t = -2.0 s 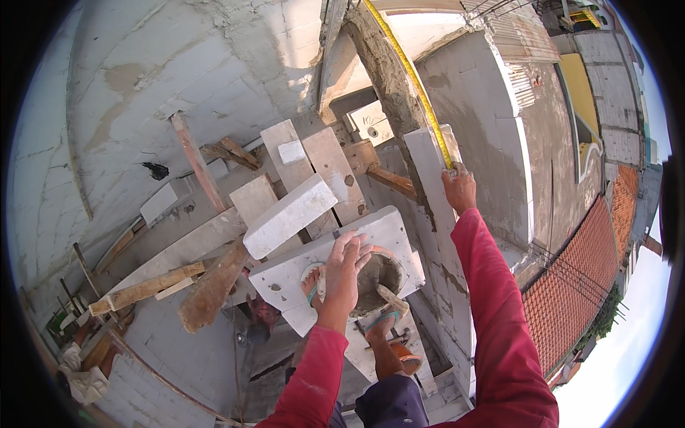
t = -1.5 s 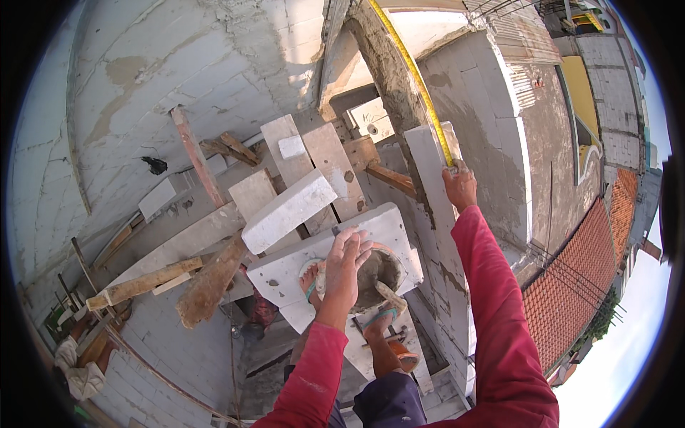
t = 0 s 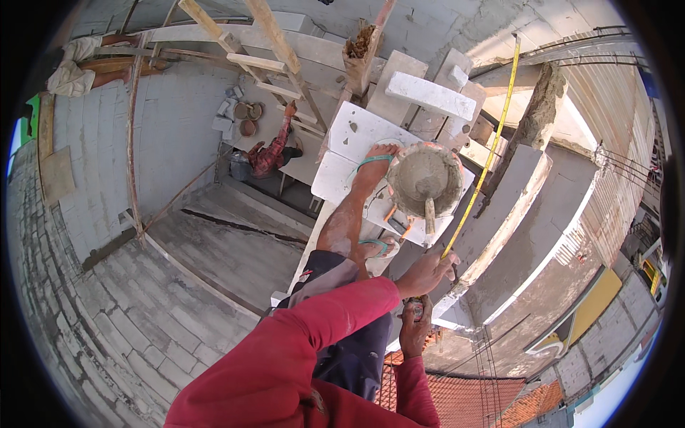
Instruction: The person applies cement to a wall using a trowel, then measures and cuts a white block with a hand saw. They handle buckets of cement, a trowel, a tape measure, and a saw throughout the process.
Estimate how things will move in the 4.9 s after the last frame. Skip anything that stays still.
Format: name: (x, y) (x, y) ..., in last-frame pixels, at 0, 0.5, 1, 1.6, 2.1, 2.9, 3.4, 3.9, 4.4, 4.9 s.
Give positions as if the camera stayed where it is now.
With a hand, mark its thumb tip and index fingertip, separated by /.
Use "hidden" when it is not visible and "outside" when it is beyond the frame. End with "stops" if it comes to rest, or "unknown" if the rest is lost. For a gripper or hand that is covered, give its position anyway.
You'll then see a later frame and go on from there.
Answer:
tape measure: (415, 309) (370, 332) (337, 311) (325, 286) (321, 287) (341, 285) (375, 277) (387, 244) (380, 249) (346, 222)
cement bucket with trowel: (425, 180) (425, 180) (425, 180) (419, 173) (418, 179) (412, 268) (365, 345) (338, 328) (324, 313) (307, 308)
left hand: (455, 259)/(455, 265) (363, 297)/(375, 308) (324, 288)/(333, 296) (318, 265)/(327, 274) (318, 267)/(323, 276) (347, 265)/(346, 272) (391, 264)/(384, 267) (401, 237)/(392, 237) (393, 241)/(384, 241) (356, 212)/(352, 213)
right hand: (412, 304)/(424, 294) (391, 336)/(386, 320) (448, 228)/(451, 224) (434, 215)/(430, 212) (440, 215)/(436, 213) (431, 301)/(423, 303) (378, 371)/(370, 370) (351, 349)/(341, 349) (333, 336)/(328, 337) (399, 289)/(401, 287)

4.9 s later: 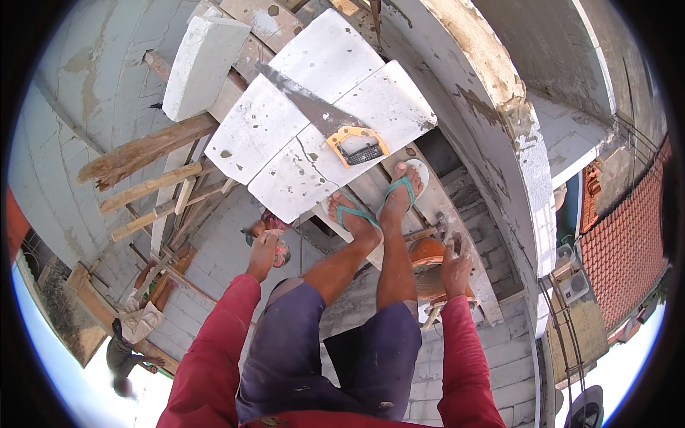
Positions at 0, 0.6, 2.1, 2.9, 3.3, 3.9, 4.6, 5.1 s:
tape measure: (278, 253) (271, 234) (294, 309) (277, 289) (272, 253) (258, 220) (214, 270) (179, 137)
hand saw with orange handle: (329, 119) (329, 119) (329, 119) (329, 119) (329, 119) (329, 119) (335, 143) (358, 89)
broken white block half: (289, 180) (289, 180) (289, 180) (289, 180) (289, 180) (289, 184) (243, 220) (201, 71)
broken white block half: (377, 116) (377, 116) (377, 116) (377, 116) (377, 116) (372, 132) (346, 140) (353, 134)
short white block offcut: (203, 66) (203, 66) (179, 97) (181, 96) (207, 101) (207, 101) (207, 101) hidden
left hand: (274, 233)/(280, 234) (261, 220)/(268, 216) (286, 295)/(293, 295) (267, 276)/(277, 280) (261, 244)/(267, 240) (257, 203)/(261, 199) (213, 253)/(216, 246) (165, 124)/(176, 119)
right hand: (451, 244)/(457, 236) (335, 137)/(350, 119) (177, 109)/(154, 102) (189, 103)/(169, 103) (232, 114)/(228, 99) (337, 155)/(343, 138) (344, 193)/(348, 181) (370, 131)/(371, 124)

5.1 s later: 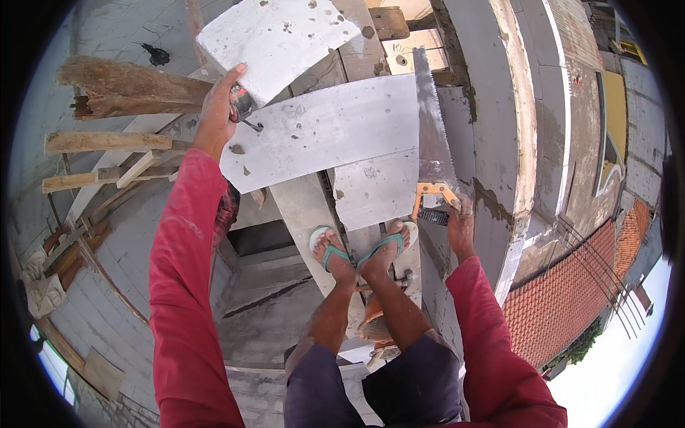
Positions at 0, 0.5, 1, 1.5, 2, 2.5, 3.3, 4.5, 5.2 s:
tape measure: (240, 103) (277, 163) (359, 259) (254, 220) (204, 133) (223, 199) (226, 187) (310, 208) (173, 386)
hand saw with orange handle: (435, 158) (421, 138) (425, 145) (393, 4) outside (288, 28) stops
long white block: (337, 128) (337, 128) (337, 128) (337, 128) (337, 128) (337, 128) (327, 126) (502, 129) (308, 121)
broken white block half: (276, 37) (249, 92) stops
broken white block half: (394, 187) (394, 188) (394, 202) (331, 107) (257, 34) (270, 28) stops
left hand: (241, 72)/(243, 75) (270, 132)/(272, 127) (356, 236)/(340, 221) (241, 186)/(231, 167) (189, 107)/(185, 98) (216, 164)/(214, 164) (232, 158)/(233, 161) (321, 193)/(324, 186) (194, 402)/(117, 312)
right hand: (455, 205)/(453, 199) (449, 171)/(447, 161) (455, 186)/(452, 176) (458, 67)/(449, 54) outside (332, 49)/(350, 28) (432, 99)/(443, 110) unknown

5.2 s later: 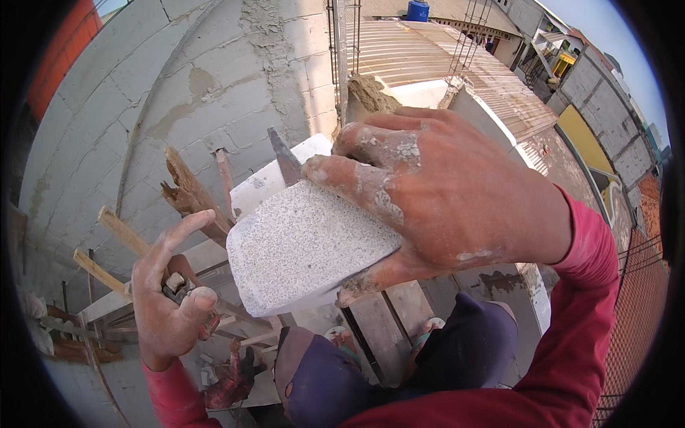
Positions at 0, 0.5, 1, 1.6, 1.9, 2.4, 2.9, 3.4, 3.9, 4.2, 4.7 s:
tape measure: (196, 310) hidden hidden (198, 407) (237, 377) (268, 330) (267, 328) (270, 322) (271, 317) stops
long white block: (316, 241) (272, 278) (256, 316) (276, 328) (314, 303) (333, 272) (337, 271) (332, 276) (335, 275) (334, 273) (340, 271)
left hand: (218, 298)/(196, 228) (209, 345)/(145, 273) (176, 374)/(151, 354) (201, 391)/(178, 378) (236, 355)/(233, 350) (270, 305)/(273, 306) (270, 304)/(272, 306) (272, 297)/(273, 298) (273, 295)/(271, 300) (272, 293)/(272, 299) (274, 294)/(273, 294)
right hand: (361, 276)/(324, 181) (301, 240)/(291, 125) (377, 237)/(369, 242) (363, 226)/(363, 238) (374, 211)/(381, 219) (378, 188)/(394, 193) (376, 180)/(390, 186) (385, 156)/(387, 156) (391, 151)/(390, 149) (390, 150)/(389, 148) (374, 157)/(374, 159)

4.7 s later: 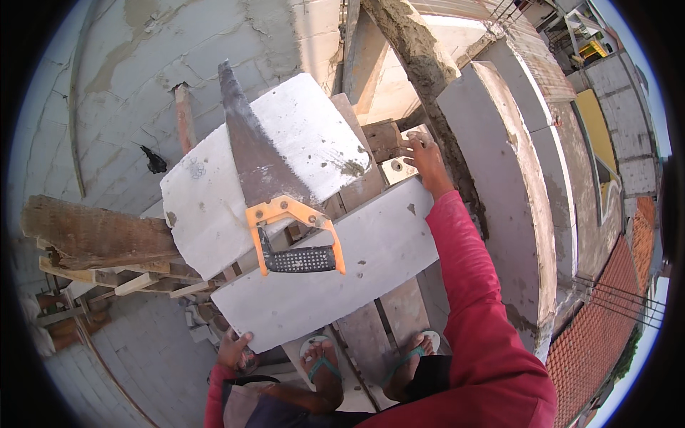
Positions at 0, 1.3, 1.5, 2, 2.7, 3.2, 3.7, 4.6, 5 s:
tape measure: (247, 358) (287, 370) (275, 374) (214, 355) (208, 341) (206, 335) (206, 336) (255, 382) (232, 384)
left hand: (248, 335)/(247, 324) (303, 402)/(257, 350) (292, 401)/(263, 358) (215, 358)/(217, 354) (208, 341)/(212, 336) (206, 334)/(210, 333) (208, 330)/(210, 327) (259, 389)/(258, 383) (246, 410)/(230, 385)
right hand: (409, 138)/(407, 137) (284, 393)/(276, 378) (285, 392)/(291, 381) (384, 262)/(387, 256) (380, 252)/(383, 250) (386, 249)/(388, 241) (386, 246)/(387, 234) (428, 316)/(429, 311) (299, 391)/(279, 388)

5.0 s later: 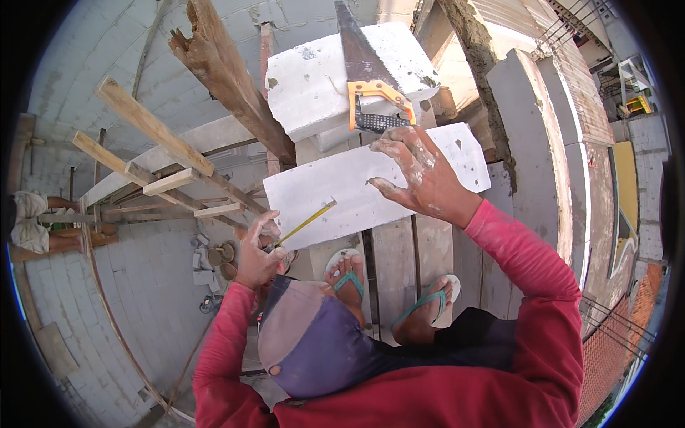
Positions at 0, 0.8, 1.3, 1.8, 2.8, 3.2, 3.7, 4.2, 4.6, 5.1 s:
tape measure: (268, 247) (327, 60) stops
hand saw with orange handle: (368, 73) (502, 120) (492, 119) (499, 143) (480, 154) (481, 168) (489, 195) (482, 175) (478, 184) (485, 220)
long white block: (375, 186) (375, 186) (389, 182) (387, 190) (388, 190) stops
left hand: (291, 245)/(281, 218) (371, 36)/(349, 27) (308, 162)/(305, 169) (310, 148)/(305, 168) (467, 128)/(457, 129) (473, 133)/(464, 132) (478, 139)/(469, 137) stops
right hand: (387, 177)/(382, 146) (524, 140)/(526, 129) (513, 134)/(512, 124) (515, 161)/(518, 145) (492, 179)/(497, 169) (495, 195)/(500, 184) (505, 215)/(510, 203) (500, 208)/(504, 198) (494, 219)/(498, 209) (495, 245)/(502, 234)

